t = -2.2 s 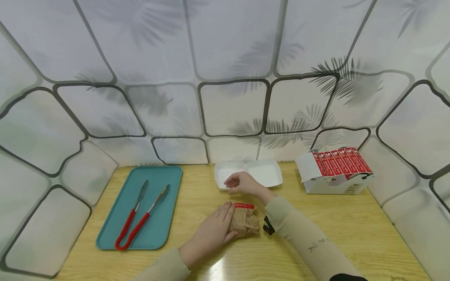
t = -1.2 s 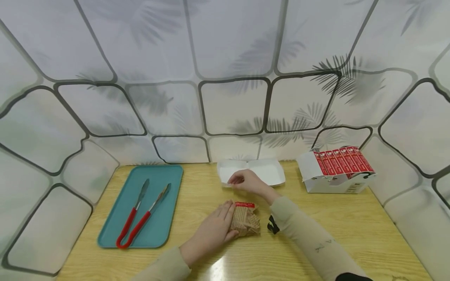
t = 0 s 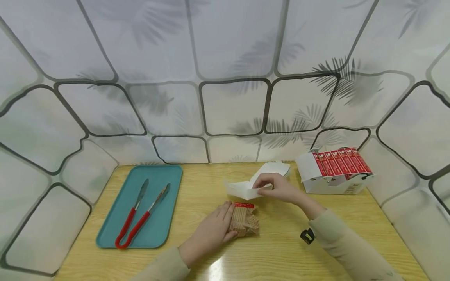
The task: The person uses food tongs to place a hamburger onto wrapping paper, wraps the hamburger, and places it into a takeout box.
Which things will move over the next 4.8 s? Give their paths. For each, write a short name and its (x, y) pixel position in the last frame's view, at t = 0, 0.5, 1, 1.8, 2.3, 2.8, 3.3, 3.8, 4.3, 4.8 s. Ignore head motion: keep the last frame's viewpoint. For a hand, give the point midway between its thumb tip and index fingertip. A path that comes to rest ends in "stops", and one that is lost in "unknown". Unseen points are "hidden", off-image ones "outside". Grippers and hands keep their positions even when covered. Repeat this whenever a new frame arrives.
white and green clamshell takeout box: (258, 180) (268, 190) (274, 194) (275, 196) (274, 198) (275, 206) (274, 201) stops
hamburger wrapped in brown paper: (243, 219) (243, 219) (243, 219) (243, 219) (243, 219) (243, 219) (243, 219) (240, 220) (236, 218) (234, 218)
right hand: (254, 190) (277, 206) (288, 217) (280, 226) (281, 234) (287, 245) (273, 222) (244, 215) (239, 216) (238, 216)

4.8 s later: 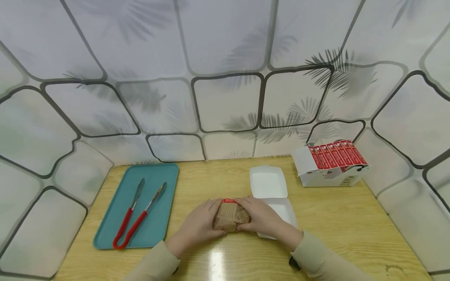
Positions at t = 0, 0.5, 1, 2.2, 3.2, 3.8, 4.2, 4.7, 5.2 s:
hamburger wrapped in brown paper: (231, 215) (230, 215) (244, 209) (279, 219) (279, 221) stops
left hand: (225, 215) (224, 213) (236, 208) (271, 217) (264, 218) (267, 217) (262, 214) stops
right hand: (236, 212) (237, 213) (250, 208) (282, 216) stops

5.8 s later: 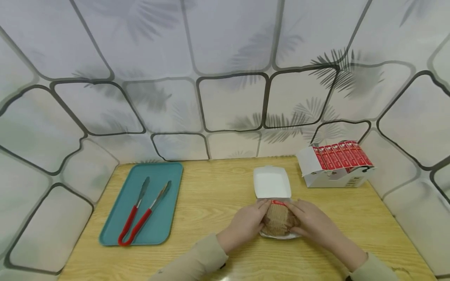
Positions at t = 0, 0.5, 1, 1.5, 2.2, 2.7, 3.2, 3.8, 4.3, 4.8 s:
left hand: (267, 210) (264, 206) (259, 202) (254, 195) (253, 189) (255, 189) (253, 186) (254, 185) (255, 188) (252, 193)
right hand: (287, 215) (287, 213) (291, 207) (293, 196) (290, 188) (289, 186) (287, 182) (290, 180) (293, 183) (296, 189)

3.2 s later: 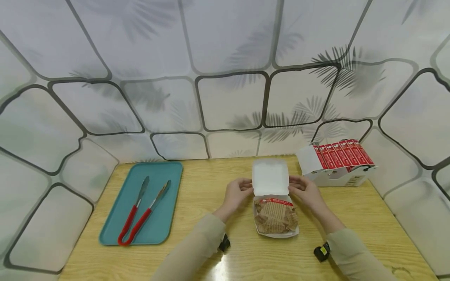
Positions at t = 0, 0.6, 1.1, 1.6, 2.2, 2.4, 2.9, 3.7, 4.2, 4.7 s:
white and green clamshell takeout box: (272, 196) (274, 196) (275, 199) (276, 205) (277, 212) (277, 214) stops
left hand: (253, 185) (254, 184) (254, 187) (252, 192) (260, 205) (261, 211) (263, 218) (264, 223) (266, 222) (269, 222)
right hand: (287, 182) (290, 179) (293, 183) (296, 188) (295, 203) (295, 207) (295, 216) (295, 220) (293, 221) (291, 220)

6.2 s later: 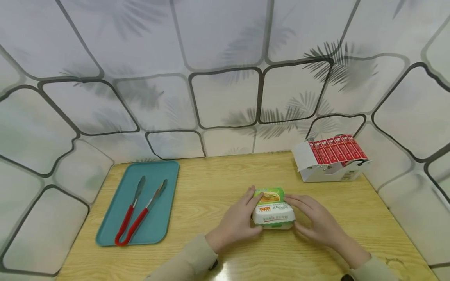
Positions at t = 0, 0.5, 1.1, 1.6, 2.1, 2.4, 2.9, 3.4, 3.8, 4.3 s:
white and green clamshell takeout box: (273, 208) (270, 208) (267, 206) (266, 205) stops
left hand: (261, 209) (260, 206) (258, 200) stops
right hand: (288, 209) (282, 210) (278, 208) (277, 203) (267, 201) (265, 199) (265, 198) (266, 198) (265, 198) (264, 193)

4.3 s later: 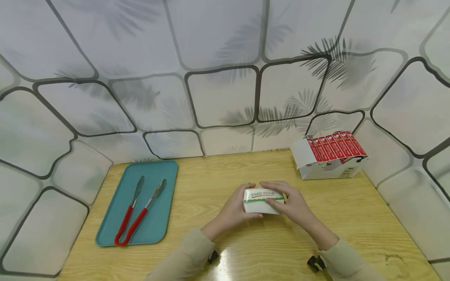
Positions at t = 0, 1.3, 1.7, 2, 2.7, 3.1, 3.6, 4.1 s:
left hand: (258, 199) (257, 201) (255, 206) (252, 207) (250, 204) stops
right hand: (263, 192) (270, 193) (270, 201) (269, 206) stops

